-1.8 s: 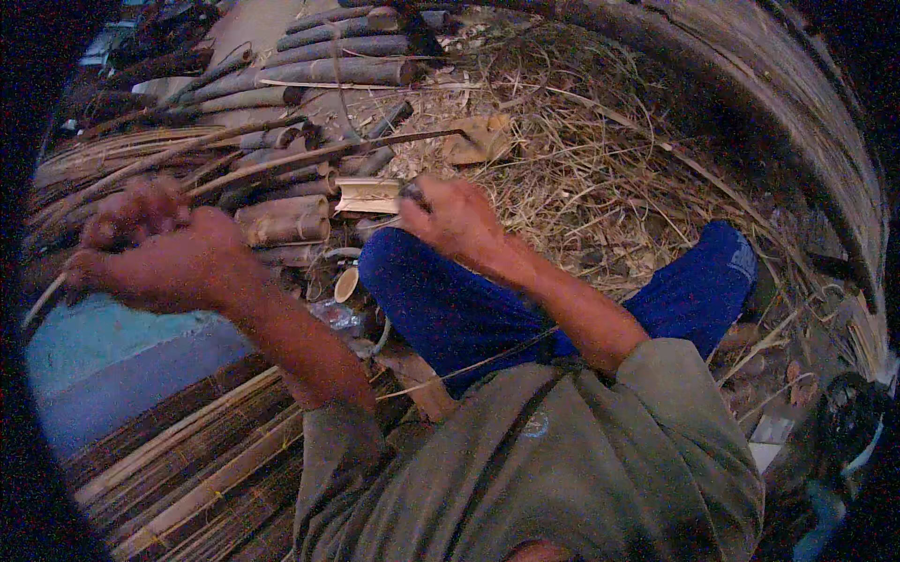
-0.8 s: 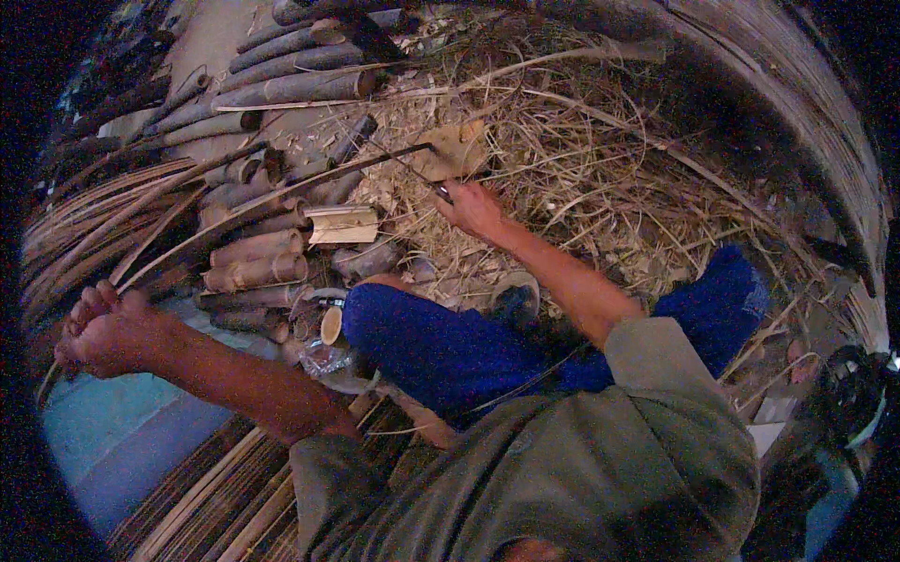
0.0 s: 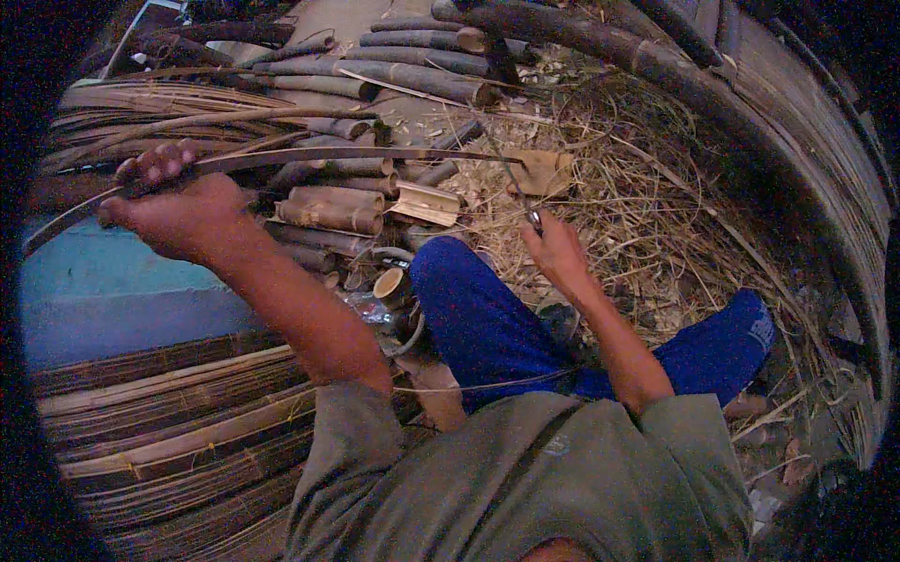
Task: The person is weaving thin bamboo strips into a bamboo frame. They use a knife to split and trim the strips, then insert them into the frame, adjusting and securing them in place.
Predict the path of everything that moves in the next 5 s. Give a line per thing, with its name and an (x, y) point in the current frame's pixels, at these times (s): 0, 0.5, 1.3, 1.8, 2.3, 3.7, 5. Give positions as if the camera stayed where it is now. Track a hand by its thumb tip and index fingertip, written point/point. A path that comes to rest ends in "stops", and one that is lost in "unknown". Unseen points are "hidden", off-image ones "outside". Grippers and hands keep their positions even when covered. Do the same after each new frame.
long thin bamboo strip: (232, 162) (256, 191) (256, 185) (250, 176) (249, 166) (274, 191) (286, 205)
long-bladed knife: (512, 177) (326, 149) (376, 174) (438, 158) (511, 161) (358, 164) (405, 173)
left hand: (95, 224)/(139, 165) (85, 277)/(150, 211) (87, 267)/(144, 221) (92, 247)/(134, 212) (102, 218)/(135, 194) (145, 169)/(194, 138) (124, 231)/(176, 162)
right hand: (526, 228)/(536, 223) (405, 241)/(423, 219) (450, 227)/(467, 217) (469, 207)/(485, 202) (514, 203)/(527, 203) (433, 279)/(440, 237) (462, 239)/(475, 226)

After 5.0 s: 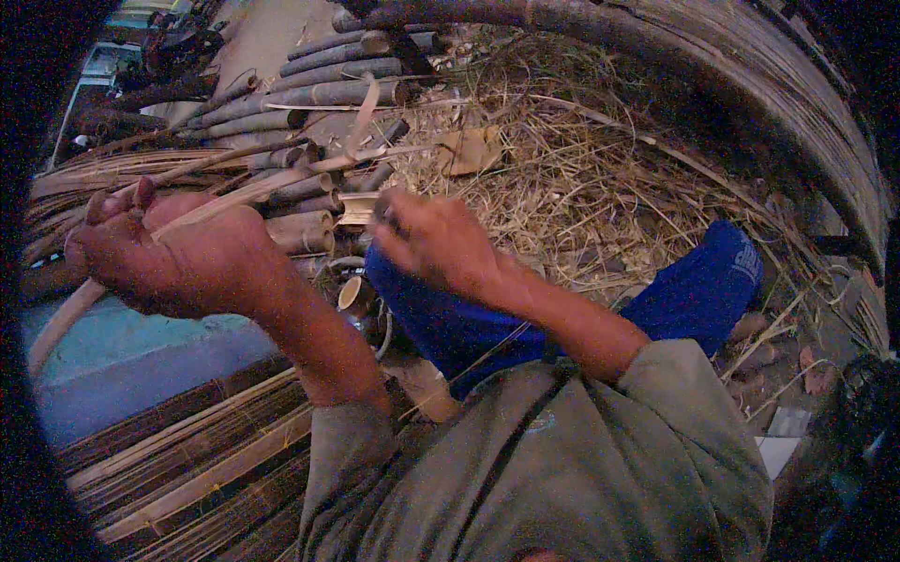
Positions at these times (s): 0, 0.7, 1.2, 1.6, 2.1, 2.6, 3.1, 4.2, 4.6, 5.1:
long thin bamboo strip: (204, 212) (241, 165) (234, 171) (228, 174) (209, 196) (202, 207) (205, 208) (235, 158) (233, 166) (228, 174)
long-bladed knife: (323, 171) (337, 164) (328, 166) (347, 164) (406, 135) (429, 147) (459, 150) (253, 171) (265, 180) (384, 146)
left hand: (80, 255)/(115, 197) (116, 181)/(160, 150) (111, 186)/(151, 151) (114, 183)/(140, 155) (109, 216)/(120, 201) (95, 235)/(111, 209) (91, 239)/(111, 215) (94, 222)/(147, 178) (94, 235)/(151, 188) (94, 223)/(142, 199)
right hand: (390, 220)/(402, 206) (389, 214)/(406, 199) (386, 209)/(411, 199) (411, 198)/(426, 189) (424, 184)/(438, 178) (446, 177)/(458, 175) (463, 177)/(474, 172) (343, 217)/(352, 190) (359, 211)/(381, 194) (413, 189)/(430, 180)

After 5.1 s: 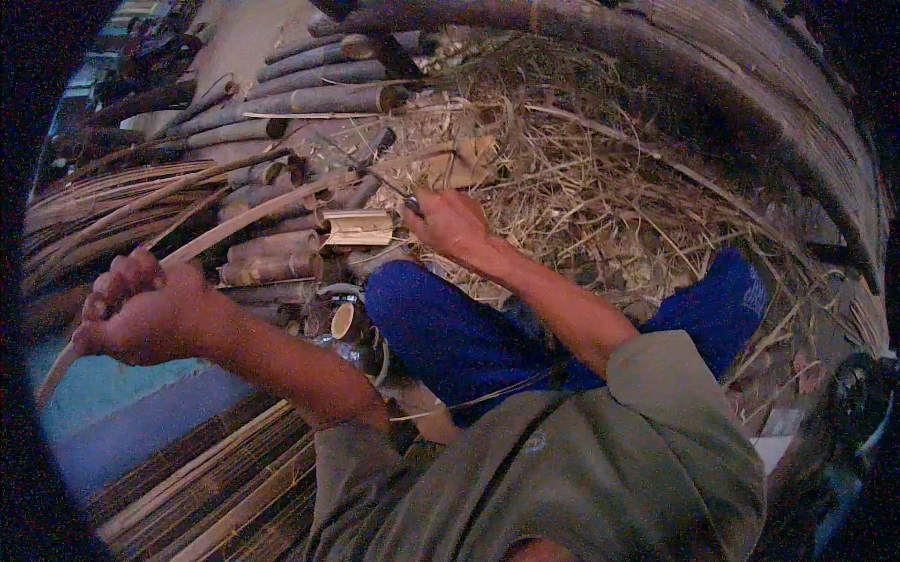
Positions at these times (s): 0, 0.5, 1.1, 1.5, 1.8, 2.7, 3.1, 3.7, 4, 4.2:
long thin bamboo strip: (194, 247) (183, 234) (187, 243) (213, 241) (220, 226) (194, 210) (205, 219) (233, 215) (287, 187) (320, 166)
long-bladed knife: (370, 170) (470, 164) (434, 161) (334, 198) (379, 178) (471, 152) (478, 162) (447, 162) (465, 176) (470, 170)
left hand: (63, 338)/(104, 296) (68, 315)/(100, 277) (78, 325)/(109, 282) (86, 337)/(144, 286) (83, 337)/(139, 288) (70, 289)/(113, 258) (90, 279)/(136, 246) (112, 250)/(160, 233) (202, 186)/(250, 181) (236, 161)/(278, 168)
right hand: (404, 219)/(422, 206) (473, 193)/(485, 190) (457, 205)/(468, 198) (384, 244)/(395, 224) (413, 223)/(429, 212) (474, 188)/(483, 187) (494, 202)/(507, 202) (478, 207)/(491, 200) (484, 211)/(496, 204) (490, 217)/(500, 208)

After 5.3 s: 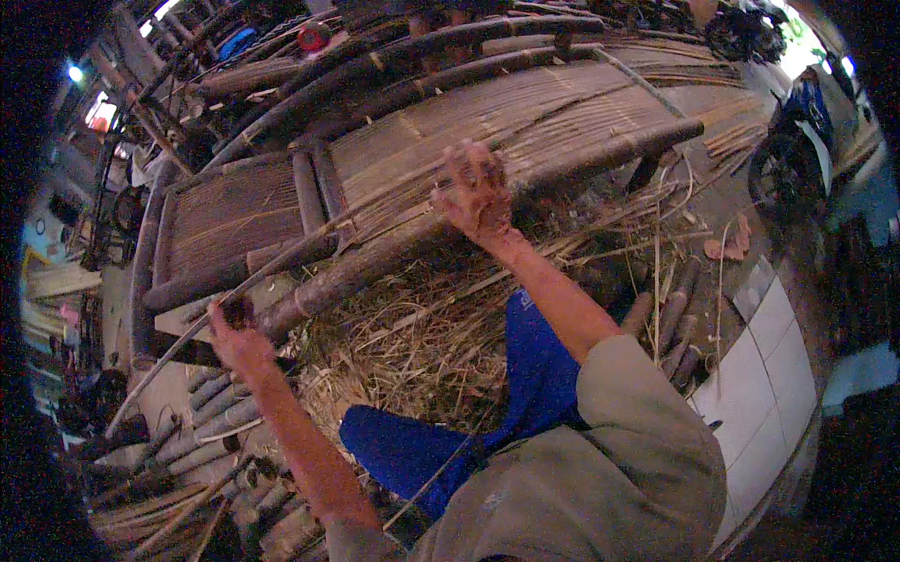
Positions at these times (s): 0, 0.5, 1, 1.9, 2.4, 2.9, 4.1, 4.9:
long thin bamboo strip: (321, 232) (364, 242) (362, 268) (433, 221) (442, 208) (418, 246) (414, 150) (456, 106)
left hand: (212, 305)/(220, 298) (351, 242)/(367, 239) (344, 277)/(347, 279) (380, 276)/(363, 273) (372, 289)/(354, 282) (346, 349)/(328, 350) (361, 218)/(354, 209) (433, 119)/(426, 123)
right hand: (437, 194)/(448, 157) (455, 192)/(468, 170) (454, 186)/(465, 166) (463, 200)/(454, 174) (448, 191)/(444, 199) (486, 188)/(480, 192) (508, 158)/(516, 154) (504, 165)/(512, 164)

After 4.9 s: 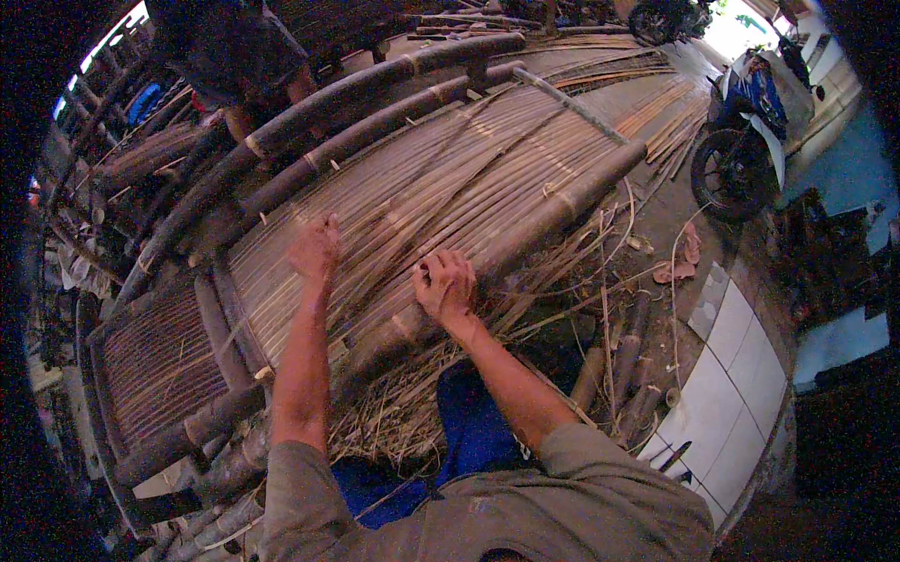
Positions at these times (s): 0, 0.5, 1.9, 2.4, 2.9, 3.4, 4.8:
long thin bamboo strip: (359, 192) (350, 168) (345, 169) (373, 140) (350, 168) (357, 158) (351, 144)
left hand: (335, 218)/(329, 220) (317, 192)/(308, 192) (326, 205)/(318, 199) (313, 174)/(307, 162) (270, 240)/(253, 236) (265, 228)/(253, 226) (292, 198)/(280, 210)
right hand: (423, 268)/(431, 263) (425, 270)/(434, 262) (423, 272)/(432, 267) (413, 274)/(423, 270) (425, 275)/(434, 272) (431, 274)/(439, 268) (453, 256)/(461, 253)

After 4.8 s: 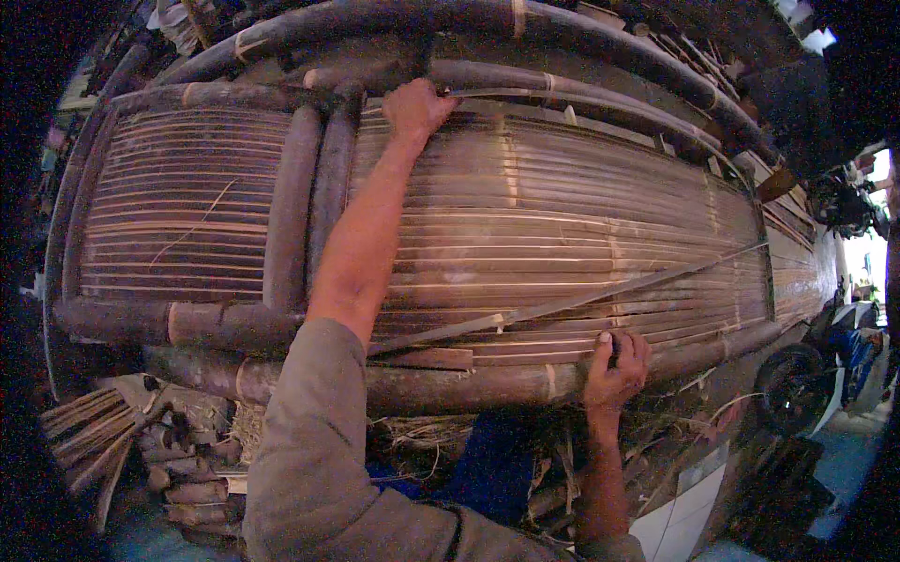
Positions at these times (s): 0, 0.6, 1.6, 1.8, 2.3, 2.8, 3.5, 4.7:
long thin bamboo strip: (577, 100) (584, 124) (603, 123) (584, 124) (581, 133) (576, 120) (587, 129) (607, 153)
left hand: (460, 98)/(431, 99) (486, 106)/(464, 99) (491, 109)/(487, 100) (502, 112)/(487, 106) (471, 117)/(469, 107) (454, 105)/(435, 106) (482, 106)/(466, 99) (413, 308)/(396, 289)
right hand: (609, 336)/(615, 335) (609, 339)/(616, 336) (598, 333)/(607, 329) (596, 333)/(605, 325) (609, 135)/(614, 131) (589, 123)/(594, 122) (554, 305)/(580, 262) (534, 295)/(545, 301)

